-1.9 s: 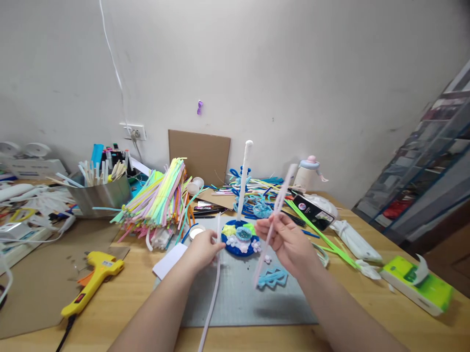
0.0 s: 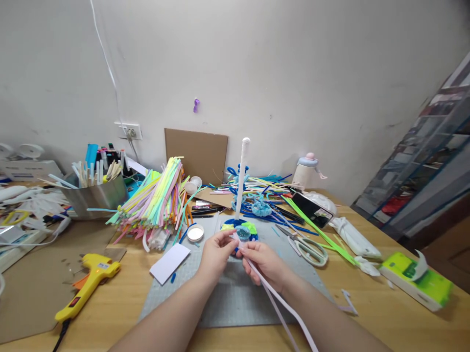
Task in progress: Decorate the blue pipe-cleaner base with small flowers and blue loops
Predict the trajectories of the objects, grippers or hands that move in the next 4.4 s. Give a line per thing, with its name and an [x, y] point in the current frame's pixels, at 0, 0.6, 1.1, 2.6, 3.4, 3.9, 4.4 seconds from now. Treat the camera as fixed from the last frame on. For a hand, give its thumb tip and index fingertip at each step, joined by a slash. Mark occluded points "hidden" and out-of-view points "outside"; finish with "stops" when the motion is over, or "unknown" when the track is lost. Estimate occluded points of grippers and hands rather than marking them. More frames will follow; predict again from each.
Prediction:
pair of pale pink pipe cleaners: [267, 289] [268, 292] [260, 289] [246, 265] [247, 260] [247, 275] [247, 280]
single pale pink pipe cleaner: [278, 296] [278, 298] [211, 281] [209, 286] stops
left hand: [241, 240]/[238, 231] [241, 240]/[243, 244] [216, 221]/[216, 222] [232, 232]/[232, 235] [244, 243]/[242, 249] stops
right hand: [241, 246]/[237, 254] [240, 249]/[236, 258] [238, 260]/[237, 263] [241, 251]/[247, 271] [239, 248]/[242, 263] [244, 246]/[234, 260] [244, 252]/[252, 278]

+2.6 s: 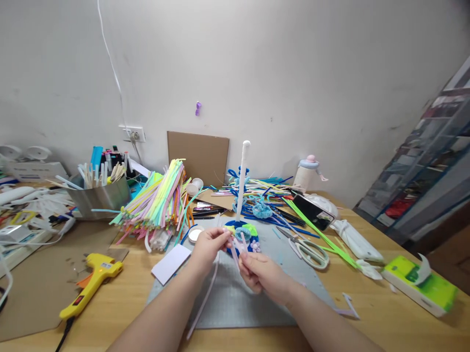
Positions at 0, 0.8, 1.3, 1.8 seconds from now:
pair of pale pink pipe cleaners: [246, 266] [247, 261] [247, 276] [247, 280]
left hand: [233, 233]/[233, 236] [244, 244]/[242, 250] stops
right hand: [241, 252]/[248, 272] [239, 249]/[242, 264] [245, 247]/[235, 261] [244, 253]/[252, 278]

